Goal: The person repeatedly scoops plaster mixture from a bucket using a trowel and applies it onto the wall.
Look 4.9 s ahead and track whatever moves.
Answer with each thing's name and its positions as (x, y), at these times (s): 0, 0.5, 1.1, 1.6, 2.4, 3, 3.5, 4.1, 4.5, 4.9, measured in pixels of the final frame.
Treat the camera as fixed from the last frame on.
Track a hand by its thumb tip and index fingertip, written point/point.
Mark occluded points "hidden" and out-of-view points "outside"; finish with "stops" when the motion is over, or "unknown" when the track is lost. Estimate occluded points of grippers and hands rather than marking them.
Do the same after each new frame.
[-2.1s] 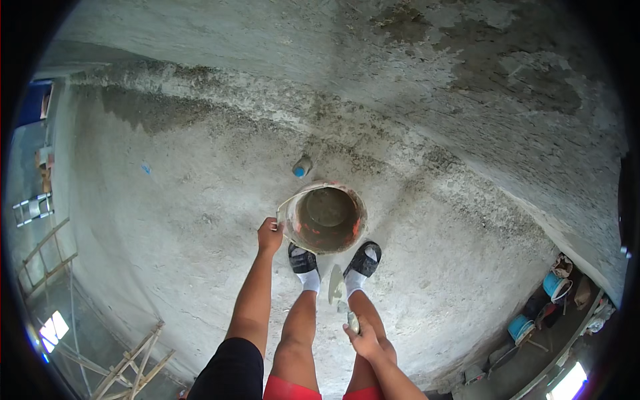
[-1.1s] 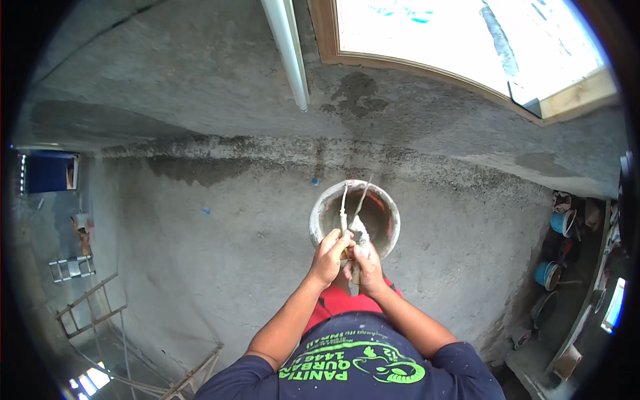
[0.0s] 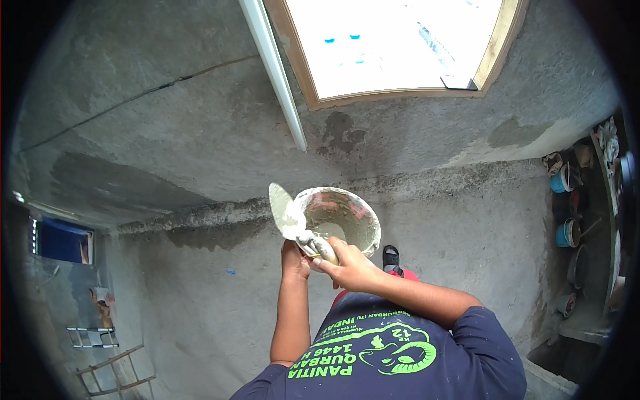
plaster-covered bucket: (335, 222) (314, 250) (320, 213) (327, 182) (305, 162) (305, 164) (314, 163) (314, 160) (317, 159) (320, 166)
pointed metal trowel: (297, 226) (350, 233) (323, 210) (315, 194) (312, 182) (307, 145) (327, 156) (332, 186) (329, 154) (320, 172)
left hand: (291, 224)/(303, 219) (289, 253)/(285, 255) (287, 231)/(278, 231) (287, 197)/(278, 196) (263, 171)/(255, 169) (269, 165)/(262, 162) (281, 158)/(272, 157) stops
right hand: (317, 262)/(324, 251) (377, 255)/(378, 238) (345, 219)/(345, 206) (343, 199)/(333, 185) (343, 192)/(337, 184) (328, 164)/(316, 151) (353, 166)/(350, 159) (361, 193)/(354, 182) (355, 163)/(353, 150) (342, 178)/(333, 164)

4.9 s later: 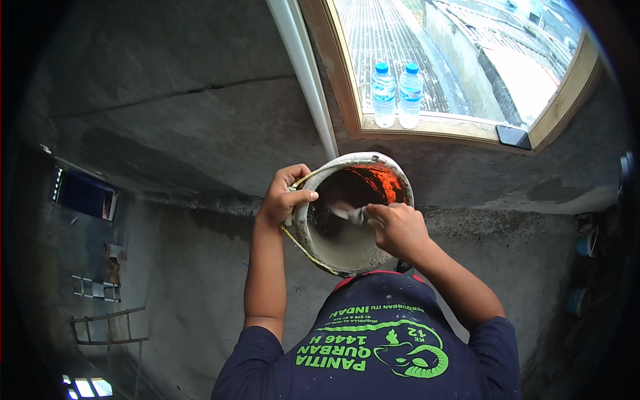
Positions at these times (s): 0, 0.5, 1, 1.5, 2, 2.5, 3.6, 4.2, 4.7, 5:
plaster-covered bucket: (353, 213) (351, 207) (347, 214) (352, 212) (355, 220) (361, 240) (348, 277) (359, 264) stops
pointed metal trowel: (352, 213) (339, 203) (355, 227) (347, 231) (391, 236) (394, 243) (394, 188) (408, 181) (413, 182) (400, 181)
left hand: (314, 196)/(309, 188) (313, 194)/(307, 185) (311, 197)/(305, 190) (323, 196)/(316, 189) (329, 230)/(322, 228) (341, 254)/(335, 254) (332, 290)/(325, 290) (343, 281)/(336, 281) stops
right hand: (373, 225)/(367, 207) (360, 218)/(358, 203) (380, 229)/(377, 223) (378, 228)/(369, 232) (417, 250)/(404, 254) (409, 242)/(400, 255) (399, 206)/(401, 196) (415, 200)/(416, 188) (421, 201)/(422, 189) (409, 195)/(410, 185)

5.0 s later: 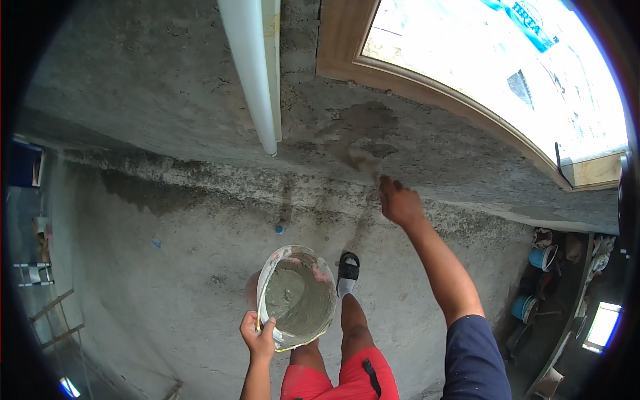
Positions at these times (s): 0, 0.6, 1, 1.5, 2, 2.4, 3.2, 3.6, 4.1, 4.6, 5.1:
plaster-covered bucket: (295, 296) (294, 297) (292, 301) (296, 298) (291, 288) (281, 296) (276, 296) (266, 304) (273, 307) (285, 286) (294, 320)
pointed metal trowel: (370, 167) (371, 164) (387, 140) (404, 151) (365, 281) (296, 308) (260, 281) (243, 322) (284, 321) (346, 249) (349, 146)
left hand: (272, 320)/(263, 321) (271, 320)/(264, 321) (270, 325)/(261, 325) (272, 319)/(264, 320) (265, 307)/(256, 309) (235, 314)/(223, 312) (217, 314)/(212, 303) (205, 318)/(200, 307) (223, 324)/(214, 320) (262, 309)/(255, 309) (275, 340)/(269, 340)
right hand: (382, 192)/(386, 177) (386, 194)/(388, 180) (400, 183)/(405, 164) (411, 188)/(419, 173) (395, 304)/(397, 290) (331, 316)/(331, 307) (281, 295)/(294, 303) (268, 326)/(280, 324) (322, 310)/(314, 328) (380, 275)/(367, 276) (355, 184)/(360, 166)

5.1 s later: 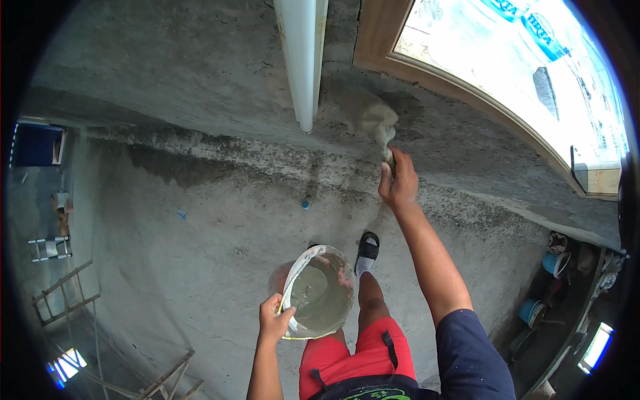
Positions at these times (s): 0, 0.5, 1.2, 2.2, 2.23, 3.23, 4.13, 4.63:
plaster-covered bucket: (315, 291) (305, 288) (310, 289) (317, 285) (316, 285) (314, 283) (297, 273) (284, 276)
pointed metal trowel: (381, 128) (400, 134) (412, 136) (419, 132) (416, 139) (401, 128) (292, 273) (306, 267)
left hand: (295, 309)/(289, 308) (285, 308)/(279, 309) (290, 307)/(284, 307) (297, 304)/(291, 304) (297, 304)/(292, 304) (296, 300)/(291, 300) (259, 296)/(251, 292) (254, 296)/(243, 291)
right hand: (384, 165)/(390, 148) (403, 172)/(409, 154) (422, 168)/(427, 152) (429, 166)/(433, 148) (428, 171)/(430, 154) (416, 162)/(419, 145) (315, 288)/(317, 277) (337, 278)/(335, 272)

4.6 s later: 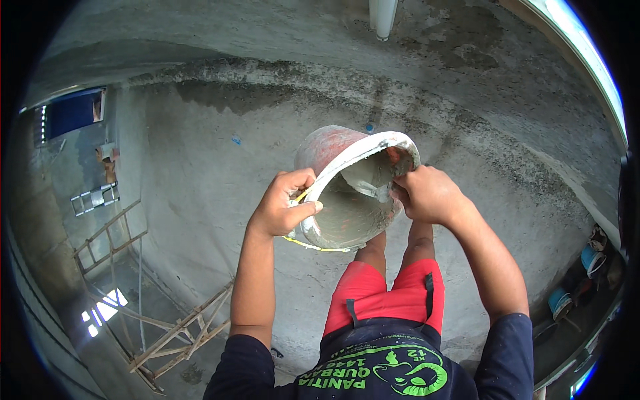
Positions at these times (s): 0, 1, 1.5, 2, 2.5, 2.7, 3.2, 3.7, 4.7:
plaster-covered bucket: (352, 186) (400, 153) (426, 127) (418, 112) (391, 157) (376, 189) (367, 206) stops
pointed metal trowel: (372, 183) (423, 178) (454, 163) (479, 132) (467, 57) (464, 83) (469, 79) (467, 67) (468, 47)
left hand: (316, 206)/(305, 200) (358, 175)/(347, 170) (386, 151)/(373, 150) (386, 139)/(373, 139) (361, 189)/(351, 192) (352, 213)/(343, 215) (341, 235)/(333, 234) (345, 233)/(336, 235) (344, 227)/(336, 228)
right hand: (404, 199)/(402, 192) (453, 191)/(439, 200) (482, 182)/(469, 191) (494, 159)/(480, 158) (466, 88)/(475, 73) (470, 111)/(478, 95) (481, 113)/(483, 95) (482, 99)/(479, 80) (483, 86)/(485, 68)

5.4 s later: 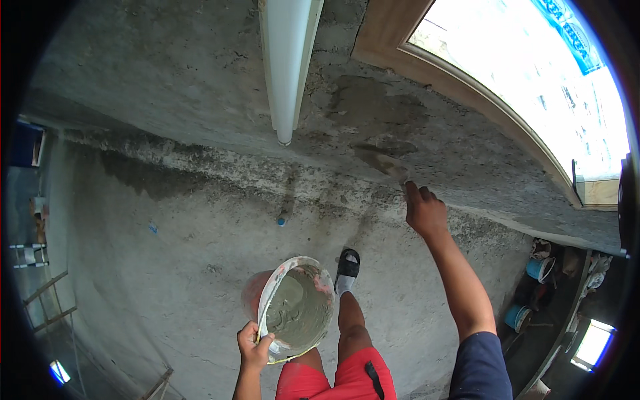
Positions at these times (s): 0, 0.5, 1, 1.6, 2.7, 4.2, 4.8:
plaster-covered bucket: (293, 308) (293, 306) (291, 306) (280, 320) outside (292, 304) (301, 320)
pointed metal trowel: (392, 166) (398, 166) (415, 201) (341, 334) (220, 379) (388, 235) (364, 146)
left hand: (271, 334)/(263, 336) (270, 333)/(262, 335) (267, 333)/(259, 333) (245, 323)/(232, 327) outside (272, 326)/(261, 332) (283, 343)/(276, 348)
right hand: (413, 198)/(412, 181) (419, 198)/(419, 182) (424, 230)/(428, 219) (371, 350)/(373, 332) (278, 392)/(292, 375) (408, 274)/(385, 263) (365, 177)/(371, 165)

